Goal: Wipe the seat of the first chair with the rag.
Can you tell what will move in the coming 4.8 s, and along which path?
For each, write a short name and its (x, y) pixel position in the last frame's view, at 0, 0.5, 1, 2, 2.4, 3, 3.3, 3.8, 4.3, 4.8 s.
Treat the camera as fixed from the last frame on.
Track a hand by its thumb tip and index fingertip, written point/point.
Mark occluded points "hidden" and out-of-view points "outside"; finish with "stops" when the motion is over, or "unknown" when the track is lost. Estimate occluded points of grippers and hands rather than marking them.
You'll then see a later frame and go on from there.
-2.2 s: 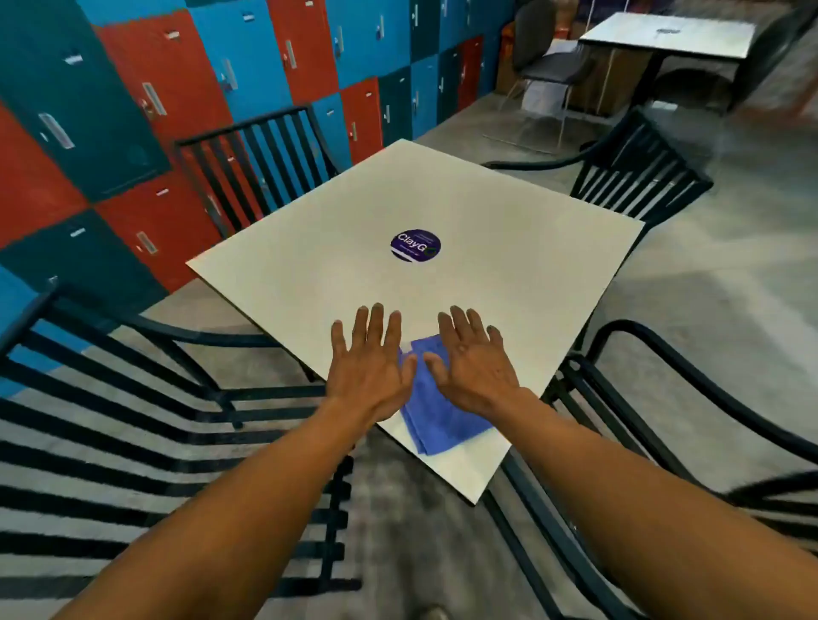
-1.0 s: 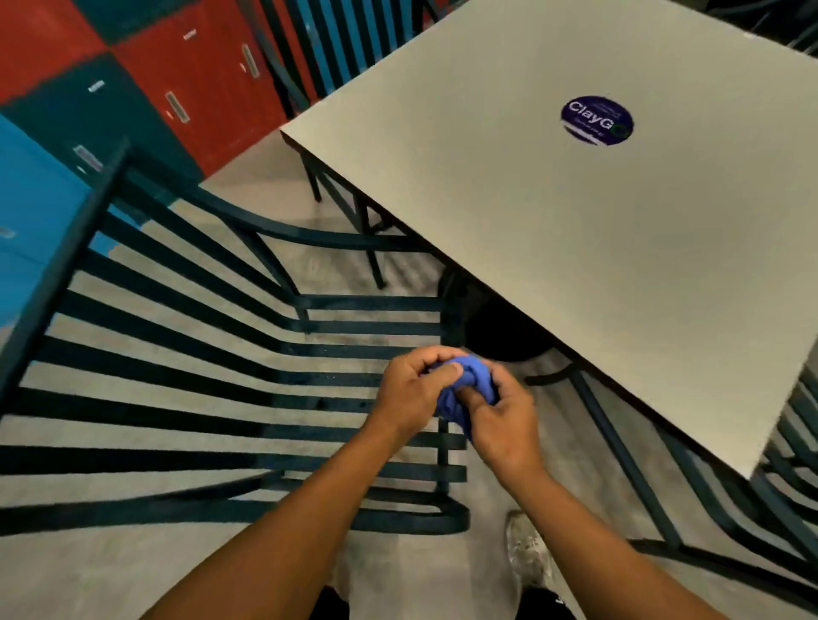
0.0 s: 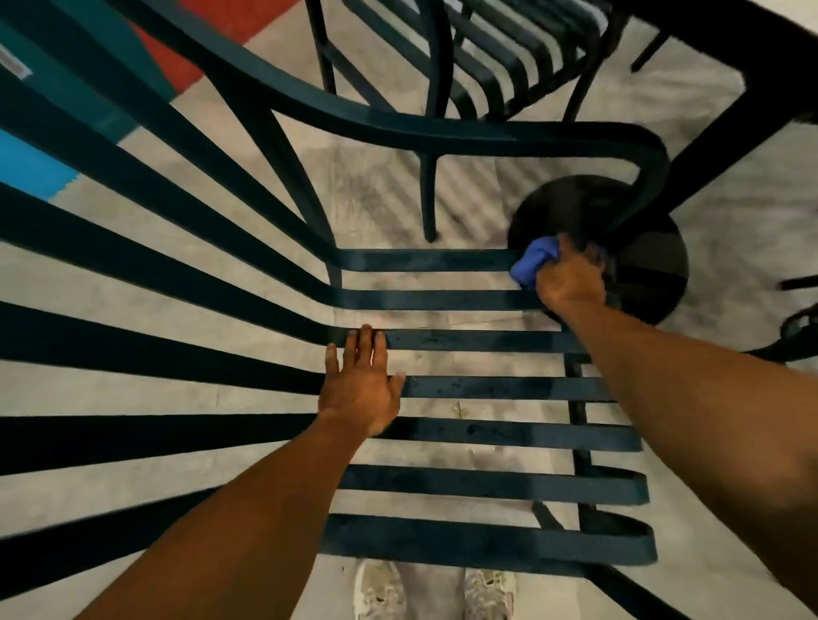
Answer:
blue rag: (537, 262) (357, 259) (597, 286) (597, 374) (384, 387) (601, 468) (345, 494) (550, 540) (555, 517) outside
left hand: (401, 368)/(380, 326) (397, 378)/(381, 334) (400, 378)/(382, 330) (357, 386)/(350, 341) (365, 406)/(361, 356) (392, 415)/(381, 368) (387, 407)/(381, 366) (383, 418)/(383, 367) (472, 507)/(470, 448) outside
right hand: (551, 262)/(564, 241) (355, 303)/(345, 260) (599, 335)/(599, 291) (594, 443)/(599, 378) (370, 446)/(366, 393) (603, 532)/(597, 463) (347, 543)/(346, 523) (595, 581)/(544, 548) (573, 529)/(581, 506) outside

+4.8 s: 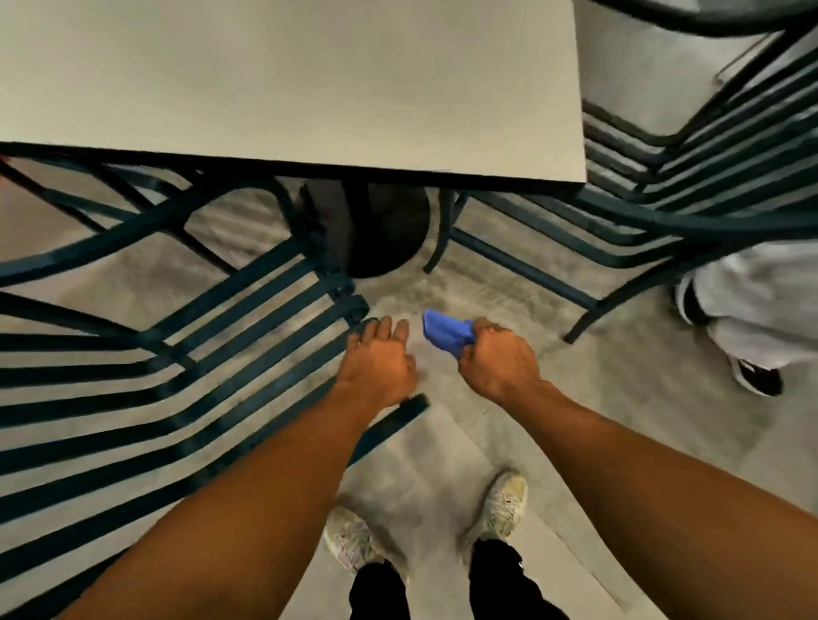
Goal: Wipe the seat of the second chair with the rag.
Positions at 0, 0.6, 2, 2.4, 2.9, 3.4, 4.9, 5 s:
blue rag: (449, 334) (678, 283) (771, 53) outside outside outside (552, 198) (502, 165)
left hand: (408, 353)/(400, 315) (645, 274)/(620, 232) (740, 71)/(697, 63) outside/(770, 27) outside/(715, 2) (709, 13)/(677, 53) (605, 171)/(604, 198) (605, 172)/(604, 198)
right hand: (465, 346)/(466, 325) (718, 291)/(703, 273) (794, 54)/(782, 33) outside outside outside (548, 183)/(543, 200) (507, 156)/(495, 172)

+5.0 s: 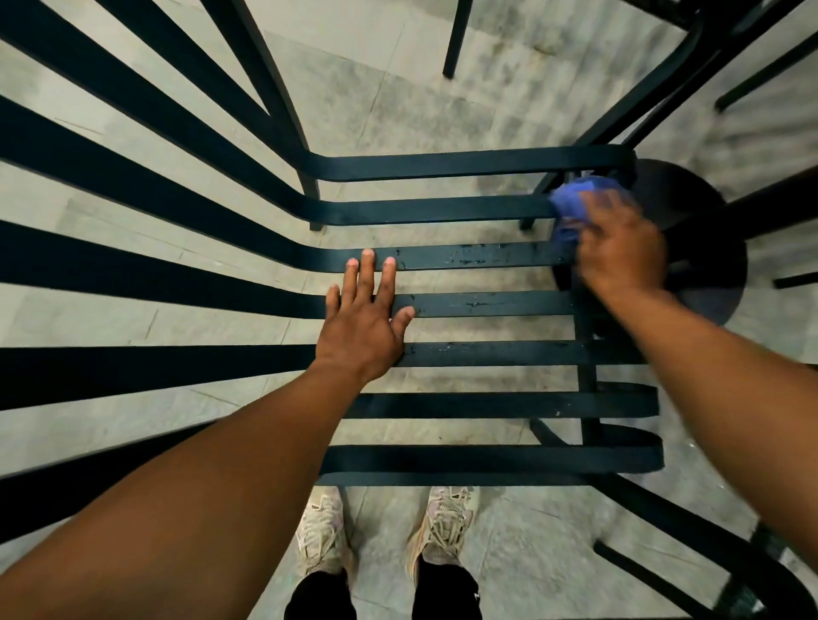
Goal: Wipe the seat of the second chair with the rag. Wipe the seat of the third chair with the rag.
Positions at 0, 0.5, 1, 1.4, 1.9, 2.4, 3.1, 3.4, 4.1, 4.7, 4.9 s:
blue rag: (585, 205) (381, 247) (669, 319) (427, 303) (544, 308) (414, 389) (604, 404) (698, 416) outside hidden hidden
left hand: (408, 302)/(389, 254) (360, 300)/(352, 245) (353, 347)/(363, 279) (374, 284)/(363, 269) (384, 312)/(377, 284) (387, 333)/(375, 278) (437, 403)/(420, 339) (572, 438)/(569, 376) outside unknown
right hand: (588, 220)/(587, 191) (373, 279)/(366, 249) (679, 305)/(701, 303) (379, 332)/(384, 299) (544, 360)/(544, 335) (365, 431)/(371, 383) (579, 443)/(582, 416) (680, 445)/(717, 409) outside unknown

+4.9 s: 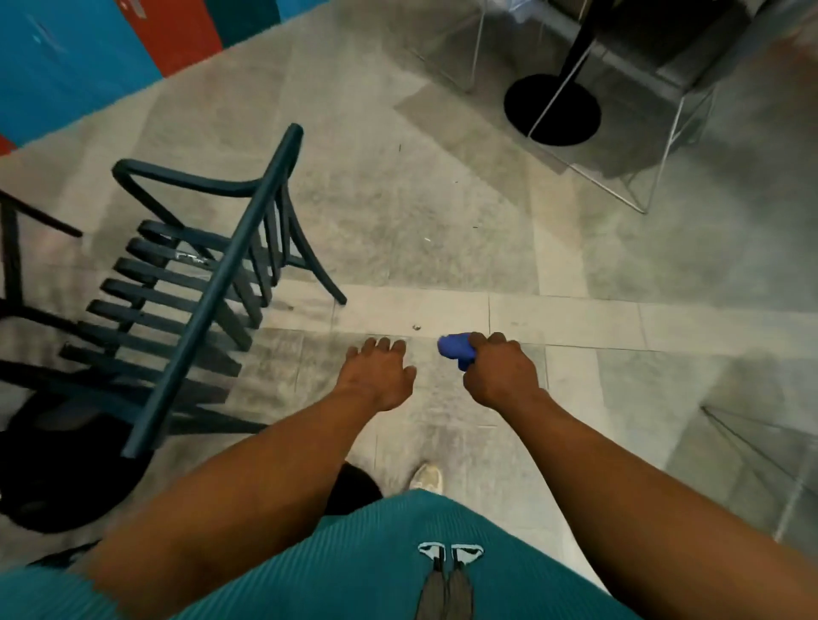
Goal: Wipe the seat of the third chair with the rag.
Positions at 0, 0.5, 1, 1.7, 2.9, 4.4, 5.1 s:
blue rag: (456, 348) (487, 172) (419, 20) (254, 15) (128, 304) (92, 325) (110, 311)
left hand: (413, 361)/(400, 338) (442, 181)/(426, 181) (390, 40)/(374, 53) (255, 36)/(250, 62) (200, 293)/(206, 319) (223, 305)/(226, 330) (230, 307)/(224, 329)
right hand: (475, 359)/(474, 327) (504, 176)/(496, 167) (434, 13)/(423, 6) (262, 1)/(244, 8) (120, 294)/(114, 311) (132, 323)/(126, 338) (124, 284)/(117, 306)

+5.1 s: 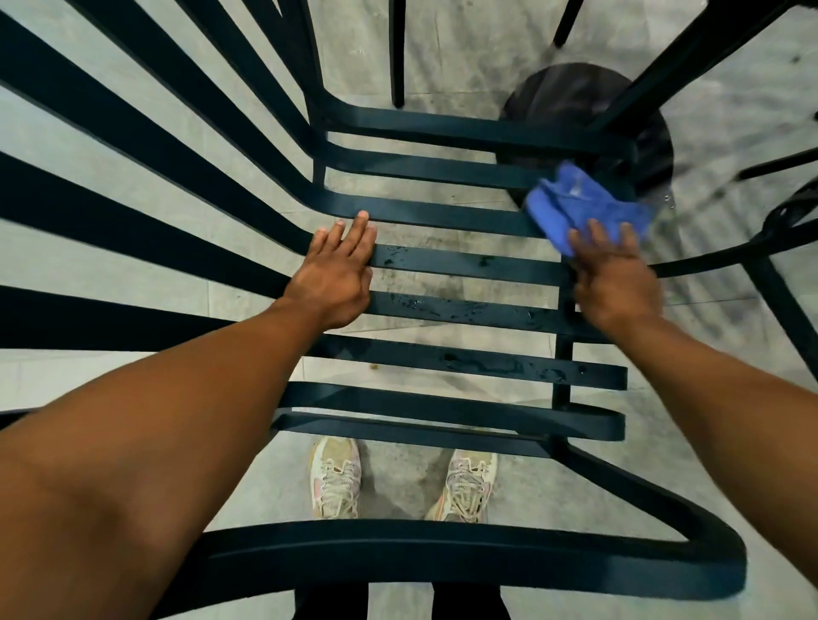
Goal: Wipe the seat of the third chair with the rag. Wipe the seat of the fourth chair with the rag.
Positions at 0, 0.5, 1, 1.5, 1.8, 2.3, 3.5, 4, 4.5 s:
blue rag: (582, 210) (395, 235) (585, 313) (359, 354) (456, 357) (606, 372) outside outside outside
left hand: (369, 264)/(368, 219) (354, 254)/(360, 211) (370, 265)/(374, 223) (378, 269)/(373, 229) (388, 278)/(373, 231) (402, 305)/(379, 257) outside outside outside
right hand: (583, 271)/(577, 230) (361, 288)/(356, 245) (594, 382)/(569, 327) (315, 370)/(315, 359) (481, 394)/(458, 380) (620, 395)/(614, 386) outside outside outside

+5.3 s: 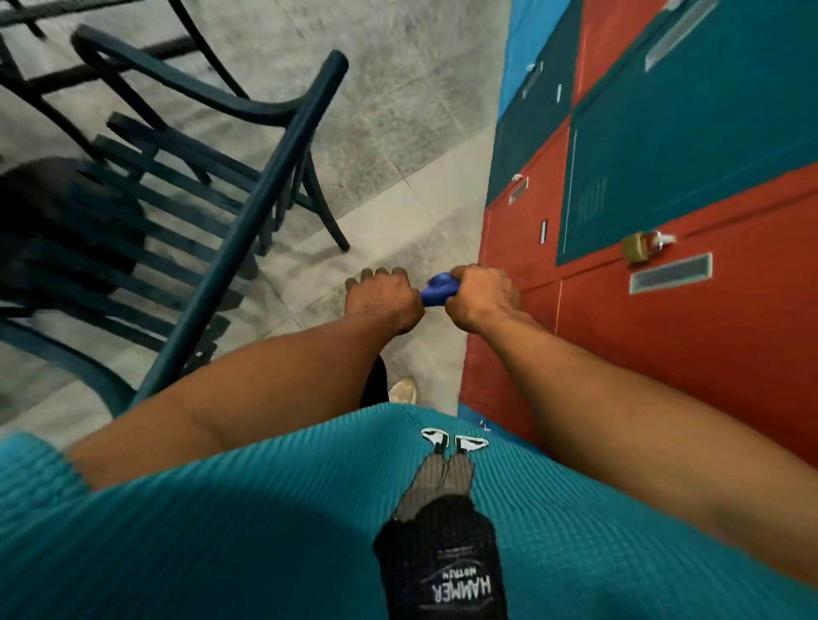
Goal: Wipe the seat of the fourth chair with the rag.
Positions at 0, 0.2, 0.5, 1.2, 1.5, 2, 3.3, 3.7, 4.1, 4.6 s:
blue rag: (440, 289) (448, 193) (452, 61) outside outside (100, 131) (126, 292) (134, 279) (161, 271) (149, 243)
left hand: (413, 283)/(396, 271) (434, 196)/(417, 191) (433, 65)/(415, 73) outside/(280, 2) outside (178, 147)/(181, 178) (219, 251)/(217, 280) (228, 253)/(219, 280) (229, 252)/(220, 280) (236, 247)/(221, 279)
right hand: (457, 286)/(451, 267) (457, 188)/(453, 175) (458, 58)/(457, 53) outside outside (84, 110)/(79, 131) (129, 258)/(128, 283) (145, 255)/(137, 272) (167, 246)/(168, 268) (187, 234)/(183, 246)

